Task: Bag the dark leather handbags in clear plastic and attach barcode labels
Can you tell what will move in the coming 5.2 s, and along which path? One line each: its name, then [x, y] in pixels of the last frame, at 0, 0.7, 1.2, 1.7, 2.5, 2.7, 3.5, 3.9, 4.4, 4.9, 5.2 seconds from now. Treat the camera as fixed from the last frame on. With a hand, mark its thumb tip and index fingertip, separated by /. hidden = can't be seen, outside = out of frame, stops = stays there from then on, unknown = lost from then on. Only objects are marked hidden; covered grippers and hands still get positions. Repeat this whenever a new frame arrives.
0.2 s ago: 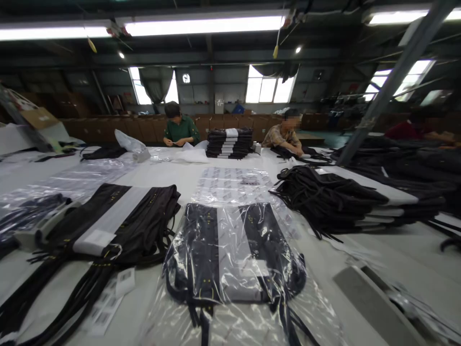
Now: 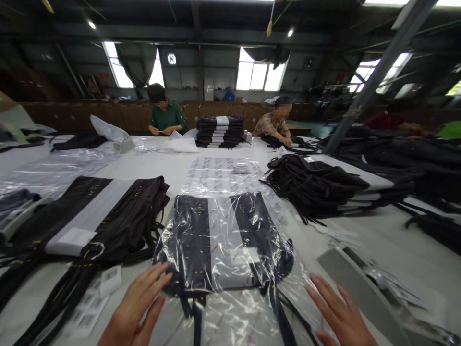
dark handbag in clear plastic bag: [223, 245] [221, 236] [228, 218] [202, 209] [223, 231] stops
white barcode label: [111, 280] [111, 280] [111, 280] [111, 280] [117, 283] [110, 296] [122, 305] [134, 300] [142, 299] [146, 297] [147, 300]
left hand: [162, 293]/[173, 270] [192, 191]/[190, 188] [188, 194]/[188, 198] [185, 205]/[184, 204] [93, 280]/[98, 279] [75, 298]/[79, 292] [60, 325]/[91, 288] [92, 310]/[107, 288] [102, 298]/[121, 284] [112, 293]/[127, 282] [113, 294]/[131, 283]
right hand: [312, 316]/[304, 281] [216, 195]/[211, 192] [193, 207]/[190, 201] [193, 208]/[190, 201] [122, 258]/[128, 248] [88, 270]/[102, 261] [84, 286]/[101, 279] [99, 295]/[112, 282] [117, 284]/[129, 274] [127, 279]/[134, 271] [128, 282]/[137, 274]

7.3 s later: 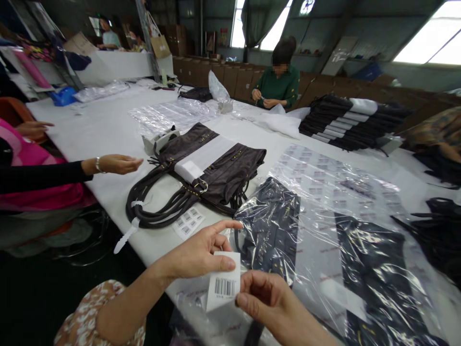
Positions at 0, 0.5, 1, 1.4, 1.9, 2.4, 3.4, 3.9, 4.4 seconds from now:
white barcode label: [224, 284] [226, 282] [231, 279] [234, 274] [234, 269] [235, 270] [239, 256] [240, 262] [241, 272]
left hand: [235, 268]/[241, 227] [236, 259]/[240, 225] [240, 257]/[241, 228] [243, 249]/[239, 245] [225, 249]/[233, 251] [217, 248]/[230, 251] [236, 257]/[236, 255] [236, 253]/[242, 255] [237, 272]/[234, 275]
right hand: [236, 298]/[236, 302] [236, 292]/[235, 298] [239, 289]/[236, 291] [244, 287]/[236, 277] [243, 277]/[237, 272] [247, 275]/[251, 258] [251, 260]/[251, 245] [251, 264]/[247, 250] [255, 280]/[250, 281]

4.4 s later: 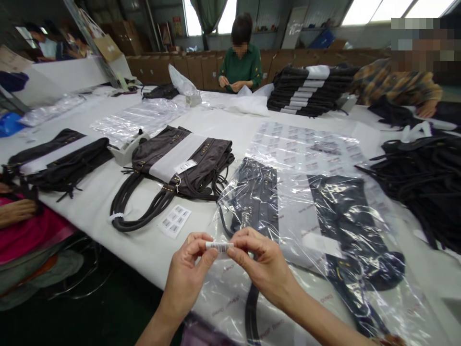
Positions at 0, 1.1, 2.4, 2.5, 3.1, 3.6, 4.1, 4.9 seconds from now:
white barcode label: [219, 247] [223, 262] [351, 216] [348, 202] [284, 167] [275, 161] [262, 166] [259, 171]
left hand: [216, 248]/[215, 253] [219, 264]/[220, 272] unknown
right hand: [229, 249]/[227, 252] [232, 261]/[232, 264] [355, 214]/[345, 219] [352, 201]/[344, 205] [285, 165]/[283, 169] [278, 162]/[276, 167] [264, 166]/[264, 172] [262, 171]/[262, 175]

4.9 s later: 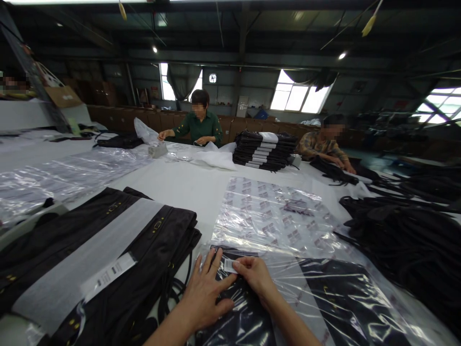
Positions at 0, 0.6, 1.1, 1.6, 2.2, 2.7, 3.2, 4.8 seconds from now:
left hand: [227, 302]/[238, 273] [226, 301]/[234, 273] [229, 302]/[229, 264] [237, 300]/[235, 260] [226, 291]/[232, 265] [223, 283]/[234, 264] [229, 299]/[232, 265] unknown
right hand: [233, 263]/[233, 267] [235, 263]/[233, 266] [234, 263]/[237, 264] [242, 280]/[231, 261] [253, 267]/[247, 253] [247, 259]/[244, 258] [241, 274]/[232, 276] unknown

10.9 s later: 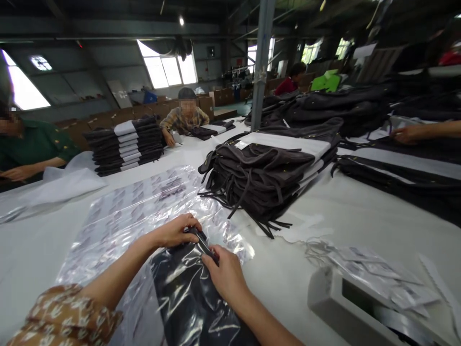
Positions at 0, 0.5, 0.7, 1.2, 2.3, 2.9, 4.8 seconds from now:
dark handbag in clear plastic bag: [148, 308] [139, 308] [138, 298] [136, 296] hidden hidden hidden
left hand: [200, 237]/[201, 231] [204, 240]/[200, 233] [204, 245]/[202, 244] [200, 241]/[201, 237] unknown
right hand: [206, 254]/[206, 251] [210, 259]/[208, 256] [210, 260]/[208, 255] [206, 257]/[207, 270] outside outside outside

